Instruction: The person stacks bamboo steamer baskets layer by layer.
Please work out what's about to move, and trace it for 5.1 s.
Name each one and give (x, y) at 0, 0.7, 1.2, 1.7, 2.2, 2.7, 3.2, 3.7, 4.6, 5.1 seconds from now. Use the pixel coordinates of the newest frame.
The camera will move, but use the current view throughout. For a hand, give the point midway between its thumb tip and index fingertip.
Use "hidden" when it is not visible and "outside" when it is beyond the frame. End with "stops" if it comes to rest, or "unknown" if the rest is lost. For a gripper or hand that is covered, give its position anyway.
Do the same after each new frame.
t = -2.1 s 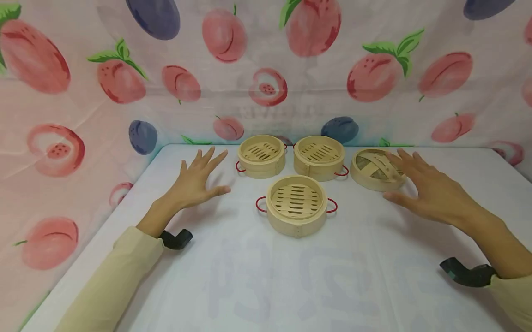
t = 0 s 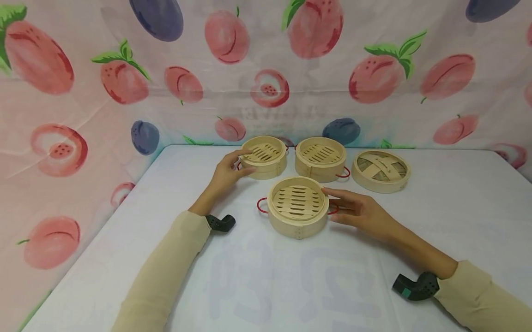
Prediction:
bamboo steamer basket with red handles: (263, 157) (264, 156) (263, 157) (263, 158) (260, 154) (259, 150) (261, 148) (267, 151) (277, 161) (282, 168)
left hand: (255, 160) (255, 163) (255, 163) (254, 163) (251, 160) (248, 155) (247, 154) (250, 156) (257, 168) (261, 174)

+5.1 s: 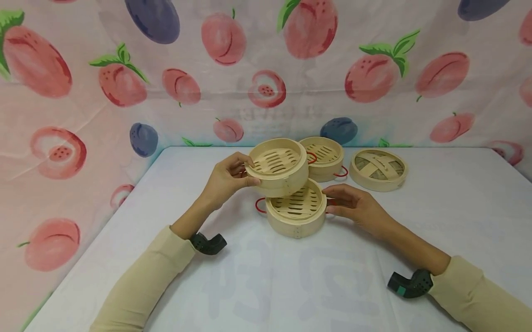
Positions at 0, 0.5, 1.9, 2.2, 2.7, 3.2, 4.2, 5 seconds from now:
bamboo steamer basket with red handles: (278, 167) (282, 171) (290, 182) (291, 183) (292, 184) (295, 187) stops
left hand: (258, 174) (262, 178) (269, 186) (270, 187) (270, 188) (273, 190) stops
right hand: (327, 200) (327, 200) (327, 201) (327, 200) (332, 188) stops

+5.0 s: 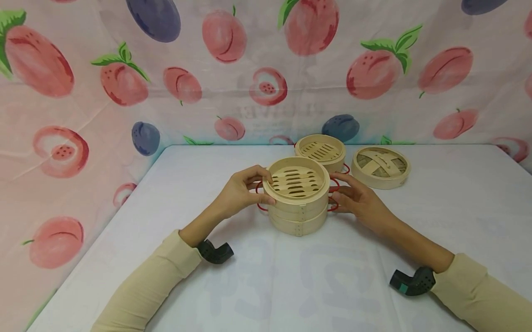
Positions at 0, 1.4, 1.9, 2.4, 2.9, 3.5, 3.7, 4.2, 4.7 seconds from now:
right hand: (332, 184) (333, 182) (333, 184) (333, 185) (332, 184) (332, 185) (332, 185) (332, 185) (339, 176)

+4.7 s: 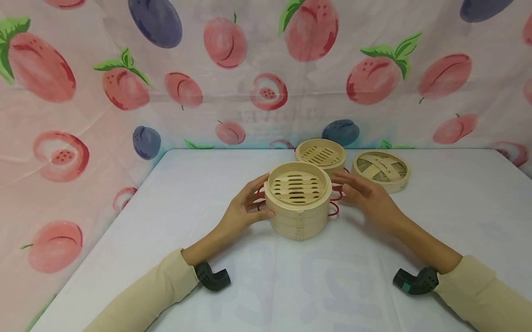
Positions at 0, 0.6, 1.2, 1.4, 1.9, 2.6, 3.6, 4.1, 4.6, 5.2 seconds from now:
bamboo steamer basket with red handles: (321, 156) (321, 156) (321, 156) (319, 156) (319, 156) (317, 157) (323, 145) (326, 139) (328, 135) (319, 141)
right hand: (339, 181) (342, 165) (335, 162) (334, 163) (330, 167) (328, 169) (335, 153) (340, 146) (345, 141) (340, 147)

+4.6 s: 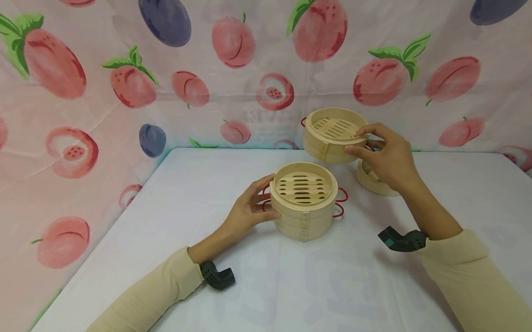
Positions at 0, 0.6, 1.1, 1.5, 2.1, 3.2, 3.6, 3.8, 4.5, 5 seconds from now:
bamboo steamer basket with red handles: (336, 135) (327, 140) (320, 150) (318, 153) (314, 160) (308, 169) (307, 171) (307, 171) (306, 171) (304, 174)
right hand: (352, 142) (347, 147) (342, 155) (341, 158) (335, 165) (332, 174) (331, 175) (331, 176) (330, 178) (328, 183)

